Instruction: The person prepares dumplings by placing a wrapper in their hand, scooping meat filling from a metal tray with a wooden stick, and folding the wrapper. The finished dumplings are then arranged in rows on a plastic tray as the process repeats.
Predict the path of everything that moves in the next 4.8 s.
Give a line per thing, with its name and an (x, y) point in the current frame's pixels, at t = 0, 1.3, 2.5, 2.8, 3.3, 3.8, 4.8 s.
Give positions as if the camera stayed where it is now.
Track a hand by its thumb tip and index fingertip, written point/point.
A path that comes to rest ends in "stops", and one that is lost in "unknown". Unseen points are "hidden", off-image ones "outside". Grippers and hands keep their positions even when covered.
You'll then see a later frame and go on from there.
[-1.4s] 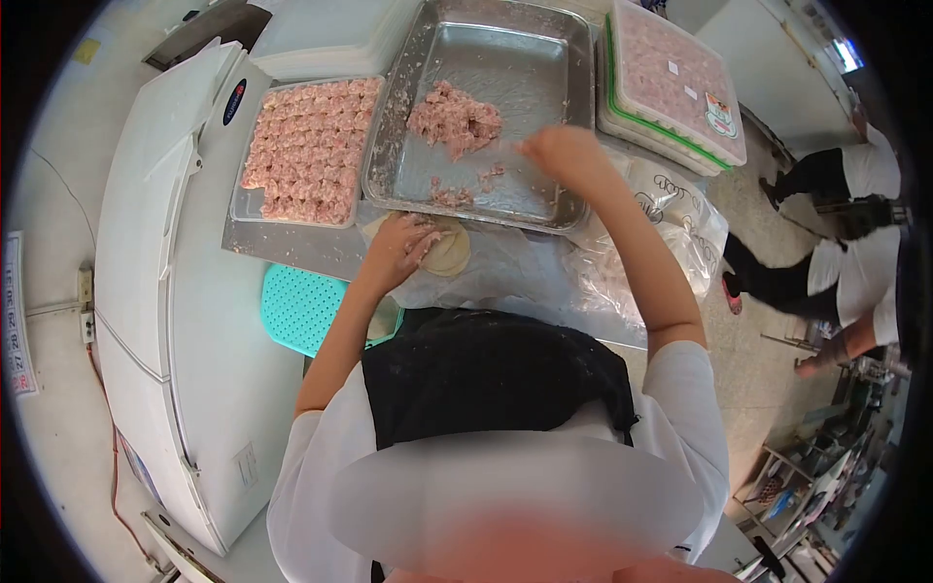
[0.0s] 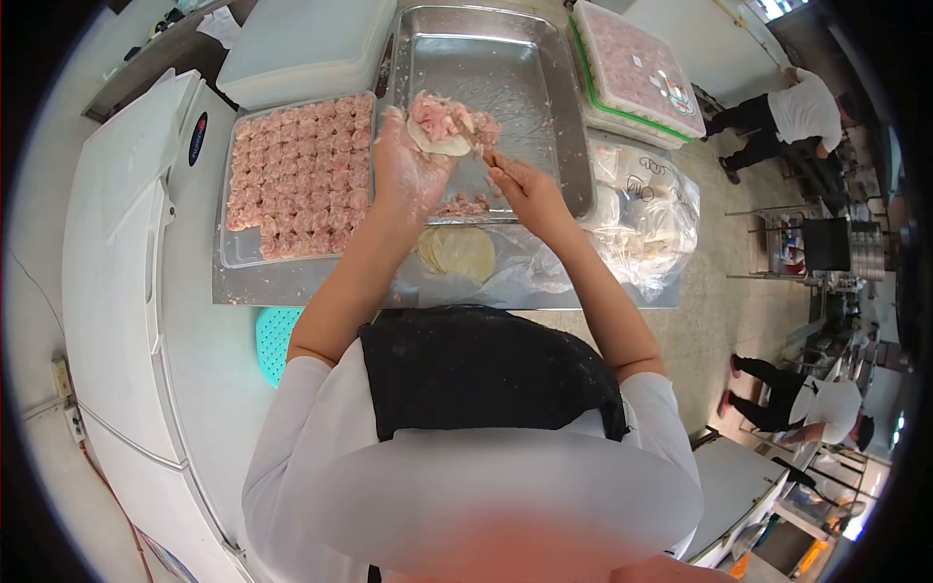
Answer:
wooden spreading stick: (477, 147) (522, 147) (368, 217) (411, 198) (454, 198) (532, 183) (496, 194)
dumpling wrapper with meat filling: (439, 133) (455, 153) (328, 200) (223, 230) (251, 230) stops
dumpling wrapper with meat filling: (466, 252) (466, 252) (466, 252) (466, 252) (466, 252) (466, 252) (406, 220)
left hand: (394, 114)/(433, 106) (489, 175)/(481, 147) (356, 229)/(349, 198) (236, 248)/(230, 214) (258, 244)/(236, 219) (257, 234)/(244, 205) (398, 222)/(406, 210)
right hand: (501, 168)/(494, 156) (562, 167)/(549, 155) (427, 244)/(418, 220) (445, 227)/(440, 213) (476, 240)/(469, 232) (563, 190)/(571, 196) (546, 188)/(547, 188)

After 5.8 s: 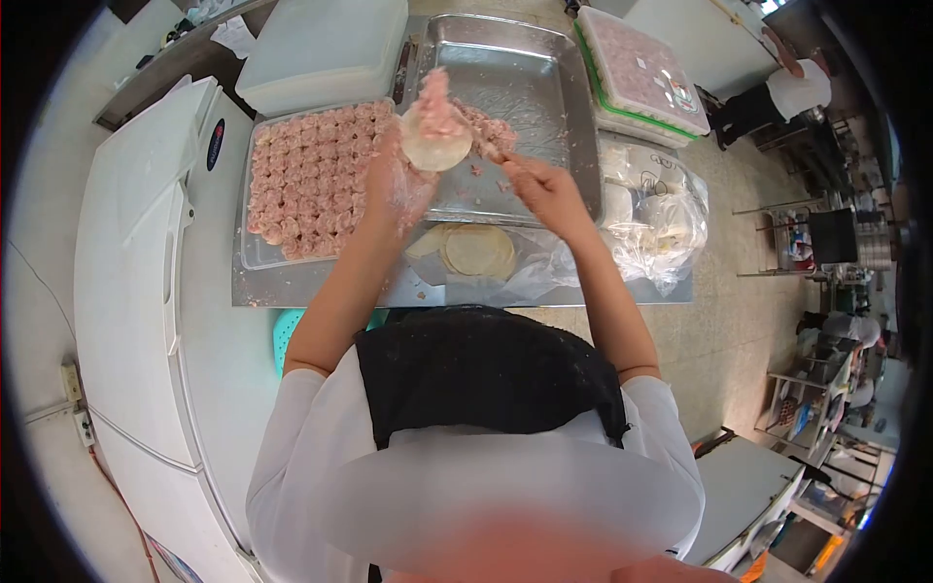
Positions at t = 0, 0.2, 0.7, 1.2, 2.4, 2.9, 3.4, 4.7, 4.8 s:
wooden spreading stick: (481, 141) (493, 163) (516, 157) (538, 170) (517, 163) (401, 208) (327, 228) (433, 236) (427, 232)
dumpling wrapper with meat filling: (434, 138) (419, 138) (444, 136) (485, 168) (450, 156) (364, 196) (285, 220) (257, 226) (255, 221)
left hand: (398, 119)/(423, 111) (368, 123)/(409, 108) (392, 123)/(442, 109) (506, 174)/(497, 142) (480, 187)/(466, 150) (375, 222)/(364, 185) (290, 239)/(276, 205) (254, 255)/(258, 221) (244, 245)/(239, 212)
right hand: (510, 166)/(499, 160) (540, 188)/(534, 172) (557, 180)/(546, 166) (577, 185)/(560, 176) (577, 179)/(569, 163) (463, 234)/(456, 211) (374, 253)/(371, 232) (458, 274)/(454, 266) (456, 272)/(451, 265)

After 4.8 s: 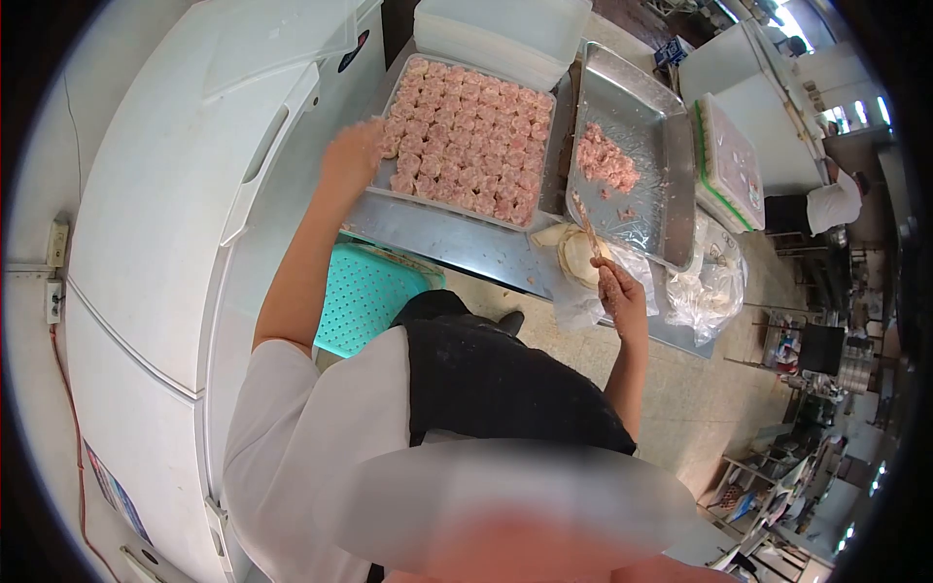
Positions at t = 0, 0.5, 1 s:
wooden spreading stick: (586, 227) (605, 223) (624, 217)
left hand: (374, 160)/(382, 125) (386, 149)/(382, 105) (387, 153)/(390, 106)
right hand: (602, 269)/(593, 262) (620, 270)/(611, 261) (636, 262)/(628, 262)

